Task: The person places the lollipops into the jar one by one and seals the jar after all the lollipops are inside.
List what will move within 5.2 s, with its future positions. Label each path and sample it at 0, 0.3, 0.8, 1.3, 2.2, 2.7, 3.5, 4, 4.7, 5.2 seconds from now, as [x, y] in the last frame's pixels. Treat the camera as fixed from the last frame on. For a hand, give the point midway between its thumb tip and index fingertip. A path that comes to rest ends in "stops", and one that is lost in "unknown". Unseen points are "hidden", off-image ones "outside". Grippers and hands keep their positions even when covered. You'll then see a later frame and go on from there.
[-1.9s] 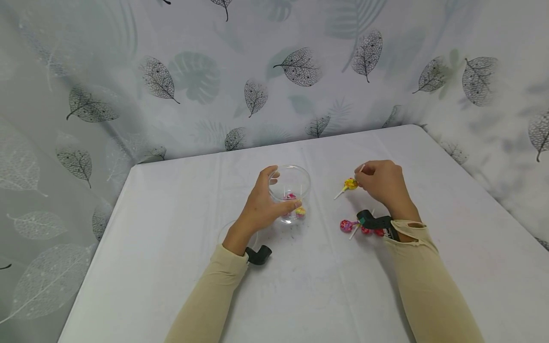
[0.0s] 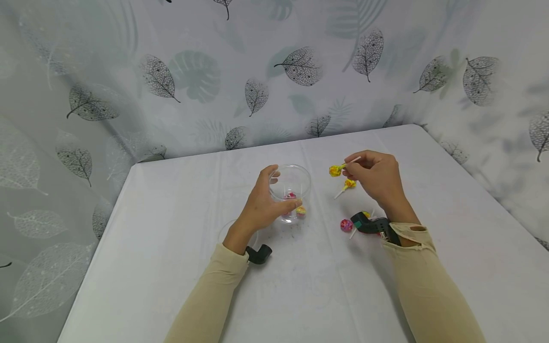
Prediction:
yellow lollipop: [338, 170] [335, 168] [327, 167] [318, 170] [308, 178] [306, 181] [292, 194] stops
right hand: [347, 161] [345, 161] [338, 161] [330, 165] [321, 173] [318, 176] [341, 165] [345, 184] [351, 193] [346, 180]

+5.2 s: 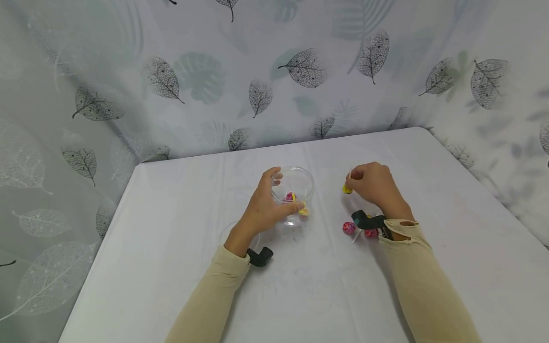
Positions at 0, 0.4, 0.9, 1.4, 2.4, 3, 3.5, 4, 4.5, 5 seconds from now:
yellow lollipop: [347, 188] [342, 180] [341, 178] [339, 173] [337, 168] [334, 168] [331, 167] [326, 168] [319, 171] [311, 178]
right hand: [349, 183] [348, 178] [347, 173] [346, 168] [344, 164] [341, 163] [339, 163] [335, 164] [327, 169] [319, 176]

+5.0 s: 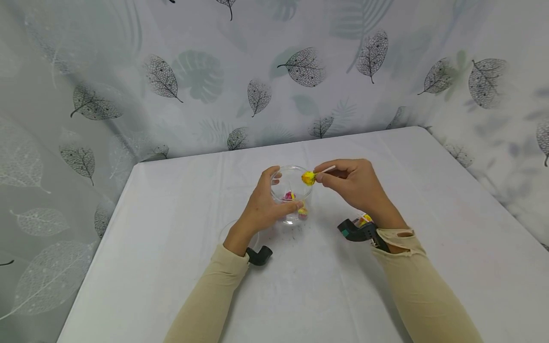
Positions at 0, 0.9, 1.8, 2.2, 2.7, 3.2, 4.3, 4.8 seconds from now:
yellow lollipop: [311, 177] [303, 191] [294, 216] stops
pink lollipop: [347, 226] [347, 226] [347, 226] [347, 226] [344, 216] [343, 201] [348, 193] [346, 182]
right hand: [318, 175] [313, 182] [359, 191] [362, 215] [359, 213] [355, 199] [357, 189] [355, 176]

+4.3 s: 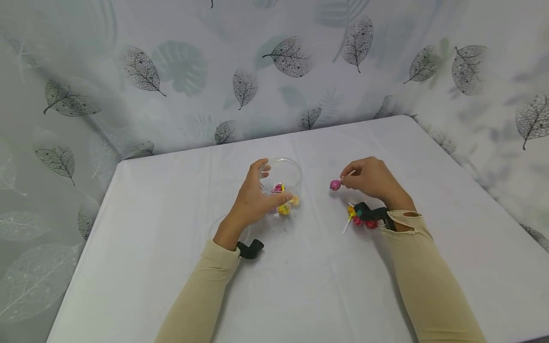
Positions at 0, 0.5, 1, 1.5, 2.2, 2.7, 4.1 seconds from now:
pink lollipop: [336, 184] [334, 173] [333, 167] [330, 164] [329, 158] [327, 158] [299, 169]
right hand: [345, 180] [343, 167] [343, 162] [342, 160] [343, 156] [340, 155] [312, 169]

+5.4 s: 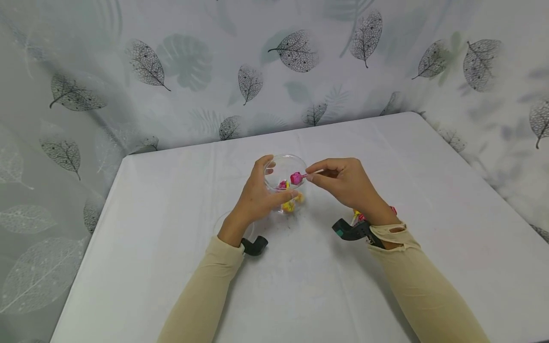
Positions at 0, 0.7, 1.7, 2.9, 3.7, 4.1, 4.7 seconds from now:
pink lollipop: [298, 178] [284, 182] stops
red lollipop: [378, 222] [378, 222] [378, 222] [367, 201] [358, 177] [357, 166] [352, 161]
right hand: [309, 175] [330, 171] [362, 200] [374, 189] [370, 172] [370, 162] [367, 155]

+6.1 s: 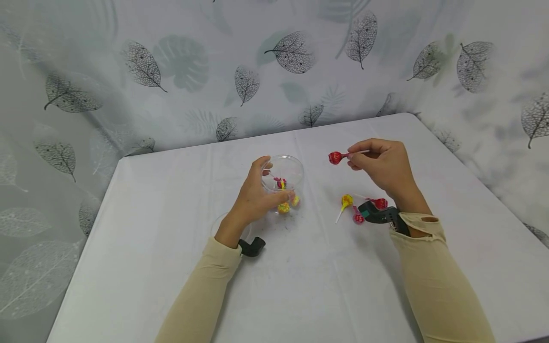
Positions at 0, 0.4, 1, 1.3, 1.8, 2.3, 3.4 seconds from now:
red lollipop: [337, 157] [332, 158] [325, 158] [319, 161] [306, 168] [299, 173] [292, 181]
right hand: [353, 153] [347, 153] [341, 155] [334, 159] [322, 166] [314, 170] [304, 178]

